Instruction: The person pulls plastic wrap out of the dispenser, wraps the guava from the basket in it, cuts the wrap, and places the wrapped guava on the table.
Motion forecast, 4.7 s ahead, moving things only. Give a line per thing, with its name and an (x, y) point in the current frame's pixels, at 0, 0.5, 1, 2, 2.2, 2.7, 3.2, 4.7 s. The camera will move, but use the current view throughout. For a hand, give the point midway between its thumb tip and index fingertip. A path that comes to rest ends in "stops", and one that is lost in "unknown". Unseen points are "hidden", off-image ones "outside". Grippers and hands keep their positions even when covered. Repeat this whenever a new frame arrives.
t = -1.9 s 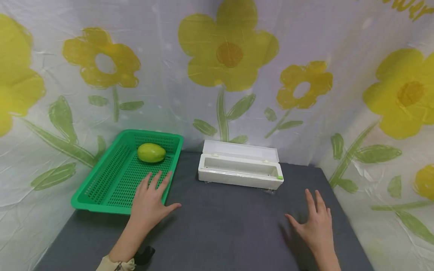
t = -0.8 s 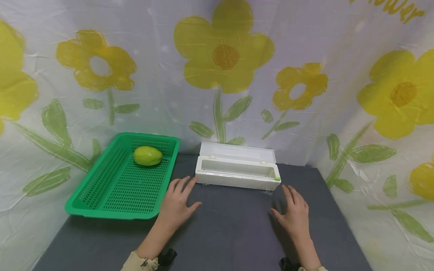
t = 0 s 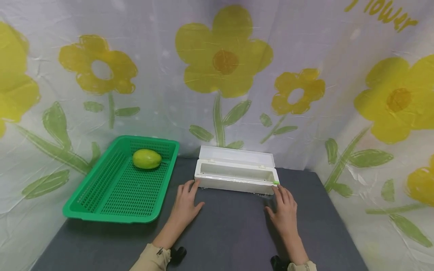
left hand: (198, 191) (202, 189) (203, 185) (201, 179) (202, 179) (203, 180) (203, 183) (203, 178)
right hand: (266, 197) (263, 194) (263, 192) (262, 188) (261, 188) (262, 188) (262, 187) (257, 186)

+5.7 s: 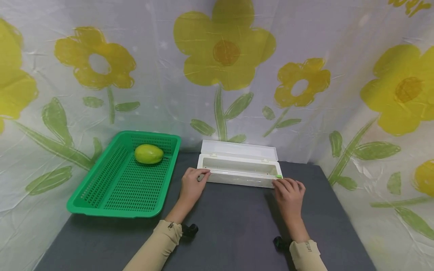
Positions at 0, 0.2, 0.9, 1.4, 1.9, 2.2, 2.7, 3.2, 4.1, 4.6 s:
clear plastic wrap: (240, 175) (241, 174) (241, 168) (241, 165) (242, 161) (242, 158) (243, 155) (244, 151) (245, 146) (246, 143)
left hand: (207, 172) (206, 170) (205, 160) (205, 154) (205, 148) (205, 144) (207, 136) (207, 130) (206, 121) (206, 117)
right hand: (270, 181) (271, 180) (273, 170) (274, 164) (275, 159) (278, 154) (281, 149) (284, 143) (289, 133) (292, 128)

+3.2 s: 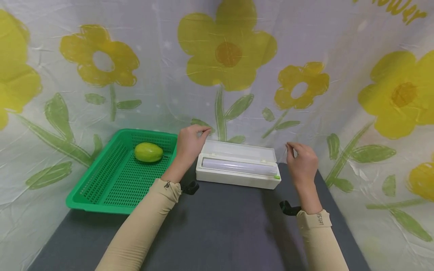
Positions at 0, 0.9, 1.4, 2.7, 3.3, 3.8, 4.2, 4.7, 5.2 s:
clear plastic wrap: (243, 151) (245, 146) (246, 143) (248, 134) (249, 138) (250, 153) (249, 168) (247, 192) (241, 210)
left hand: (207, 130) (207, 120) (208, 116) (207, 101) (206, 109) (204, 132) (197, 163) (194, 198) (190, 238)
right hand: (283, 144) (288, 134) (291, 130) (301, 115) (302, 123) (307, 146) (305, 172) (302, 214) (285, 244)

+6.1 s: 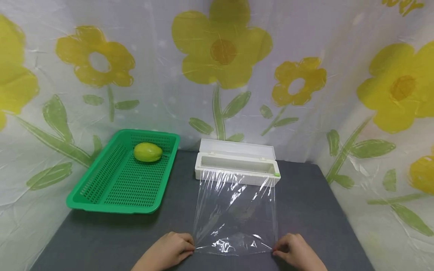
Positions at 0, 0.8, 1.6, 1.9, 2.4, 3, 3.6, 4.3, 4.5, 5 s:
left hand: (192, 250) (190, 254) (180, 204) (176, 198) (169, 189) (160, 179) (160, 173) (154, 168) stops

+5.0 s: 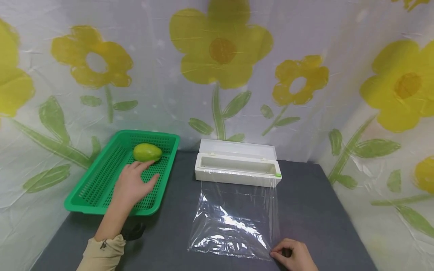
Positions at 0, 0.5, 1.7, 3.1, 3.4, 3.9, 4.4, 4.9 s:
left hand: (153, 168) (155, 167) (150, 164) (151, 153) stops

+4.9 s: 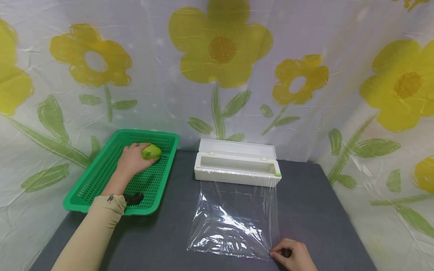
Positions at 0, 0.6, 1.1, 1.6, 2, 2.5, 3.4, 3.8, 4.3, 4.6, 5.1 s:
left hand: (149, 151) (143, 150) (144, 151) (146, 151) (145, 151) stops

